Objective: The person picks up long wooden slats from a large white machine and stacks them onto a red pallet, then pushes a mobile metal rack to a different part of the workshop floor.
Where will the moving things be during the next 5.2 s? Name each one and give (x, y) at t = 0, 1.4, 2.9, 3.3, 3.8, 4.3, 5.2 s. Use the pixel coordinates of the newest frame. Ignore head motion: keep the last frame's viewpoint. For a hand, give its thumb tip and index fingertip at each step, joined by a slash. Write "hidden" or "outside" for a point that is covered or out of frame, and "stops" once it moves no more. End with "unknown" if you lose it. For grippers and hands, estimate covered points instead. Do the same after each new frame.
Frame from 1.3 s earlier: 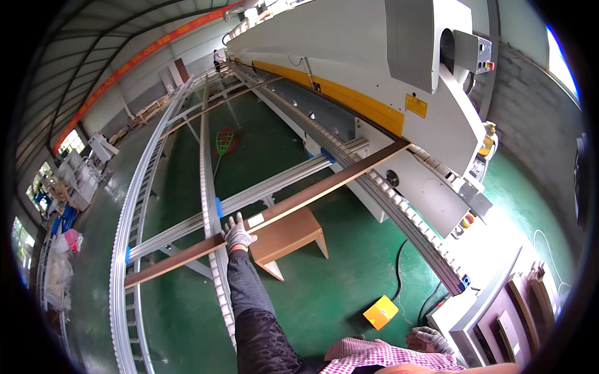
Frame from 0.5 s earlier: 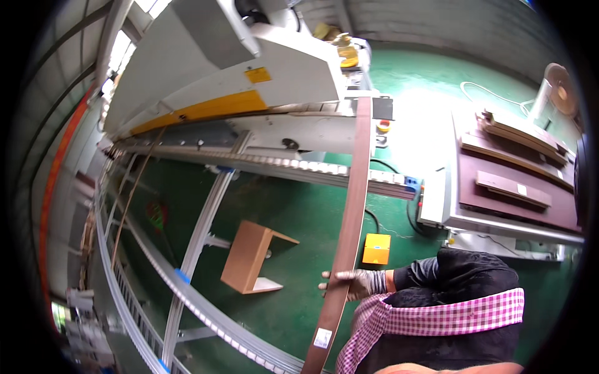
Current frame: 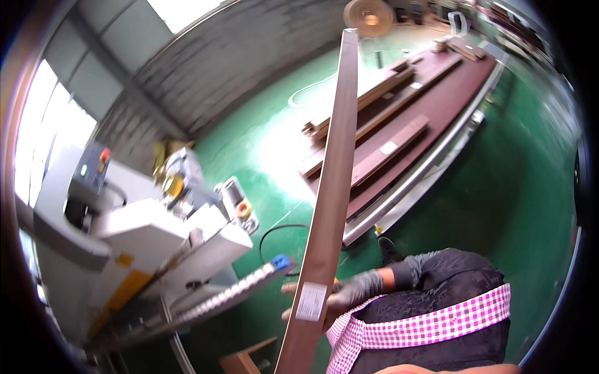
long brown wooden slat: (324, 243) (374, 80) (271, 259) stops
long brown wooden slat: outside outside outside outside (211, 370) (256, 343) (342, 149)
left hand: outside (328, 171)/(315, 156) outside outside outside outside (266, 348)/(232, 327)
right hand: (332, 285)/(288, 280) (400, 117)/(401, 115) (294, 251)/(284, 247) (300, 297)/(287, 292) (318, 304)/(309, 293) (275, 356)/(277, 354) (319, 203)/(296, 203)

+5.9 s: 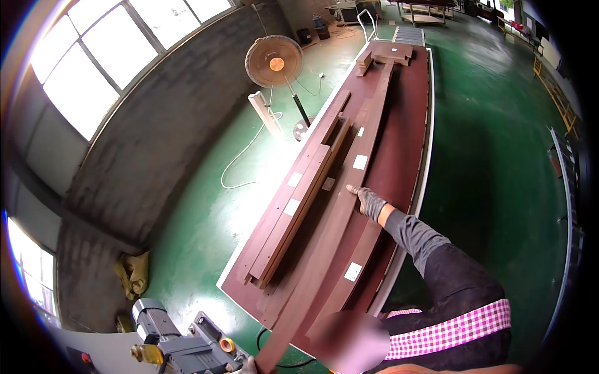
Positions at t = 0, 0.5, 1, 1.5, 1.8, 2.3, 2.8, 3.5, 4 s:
long brown wooden slat: (350, 190) (332, 205) (327, 212) (295, 260) stops
left hand: (276, 370)/(253, 359) (298, 296)/(275, 283) (297, 290)/(276, 283) outside unknown
right hand: (346, 187)/(344, 190) (354, 200)/(353, 199) (349, 233)/(345, 230) (336, 290)/(332, 288) outside/(340, 372) outside outside outside outside

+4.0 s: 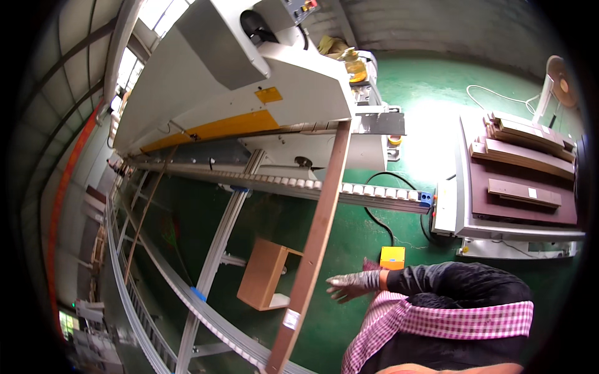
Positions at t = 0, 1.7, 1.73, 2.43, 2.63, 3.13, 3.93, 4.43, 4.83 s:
long brown wooden slat: (312, 257) (552, 164) (551, 164) (536, 160) (535, 158) (509, 159) stops
long brown wooden slat: (143, 213) (143, 213) (143, 213) (143, 213) (143, 213) (143, 213) (236, 267) (277, 282) (339, 277)
left hand: (287, 353)/(262, 345) (458, 161)/(454, 145) (460, 161)/(455, 146) (472, 157)/(473, 142) (485, 163)/(479, 138) (333, 244)/(317, 234) (226, 333)/(205, 321) (254, 352)/(241, 342) outside
right hand: (334, 282)/(328, 286) (553, 168)/(549, 171) (552, 168)/(549, 171) (550, 204)/(545, 204) (547, 206)/(543, 205) (463, 218)/(457, 221) (403, 270)/(399, 269) (367, 279)/(362, 277) (338, 279)/(328, 283)

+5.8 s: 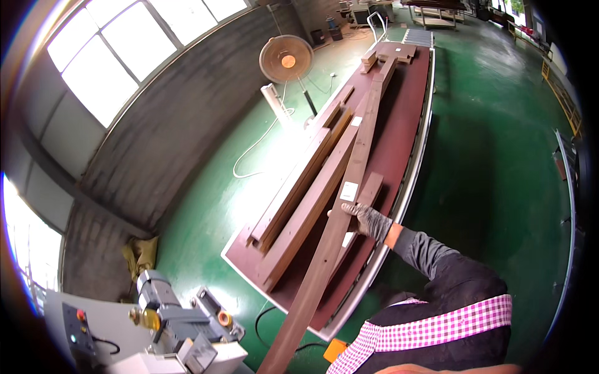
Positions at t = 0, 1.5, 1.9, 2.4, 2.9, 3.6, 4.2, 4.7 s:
long brown wooden slat: (347, 196) (279, 363) stops
left hand: outside (302, 303)/(276, 298) unknown
right hand: (342, 205)/(333, 207) (335, 268)/(331, 271) outside outside outside outside outside outside

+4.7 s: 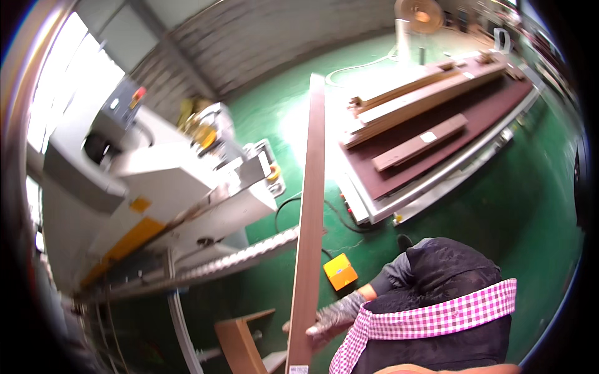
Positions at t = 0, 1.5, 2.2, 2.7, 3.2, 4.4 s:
long brown wooden slat: (308, 257) (441, 88) (415, 93) (382, 120) stops
long brown wooden slat: (110, 367) (110, 367) (110, 367) (110, 367) (110, 367) (259, 327)
left hand: outside/(251, 370) (380, 131)/(370, 111) (384, 128)/(365, 115) (268, 303)/(246, 309) outside outside
right hand: (307, 330)/(286, 333) (446, 102)/(447, 102) (442, 123)/(438, 123) (378, 238)/(373, 240) (353, 290)/(351, 290) (267, 343)/(269, 348)

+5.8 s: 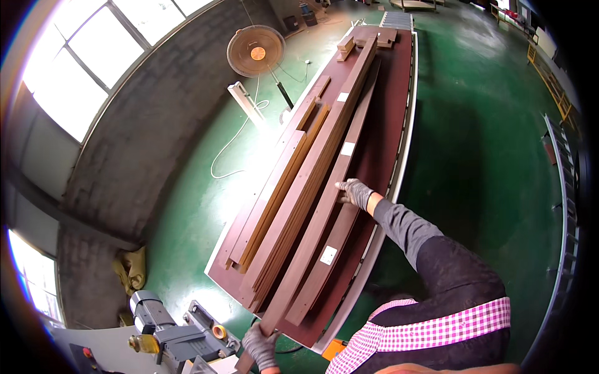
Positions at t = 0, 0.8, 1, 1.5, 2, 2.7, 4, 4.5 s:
long brown wooden slat: (328, 198) (290, 266) stops
long brown wooden slat: hidden hidden hidden hidden hidden hidden outside (306, 327)
left hand: (282, 335)/(259, 325) (297, 367)/(283, 371) outside unknown
right hand: (335, 183)/(338, 182) (325, 288)/(322, 287) (319, 345)/(319, 343) outside outside outside outside (298, 371)/(287, 366)

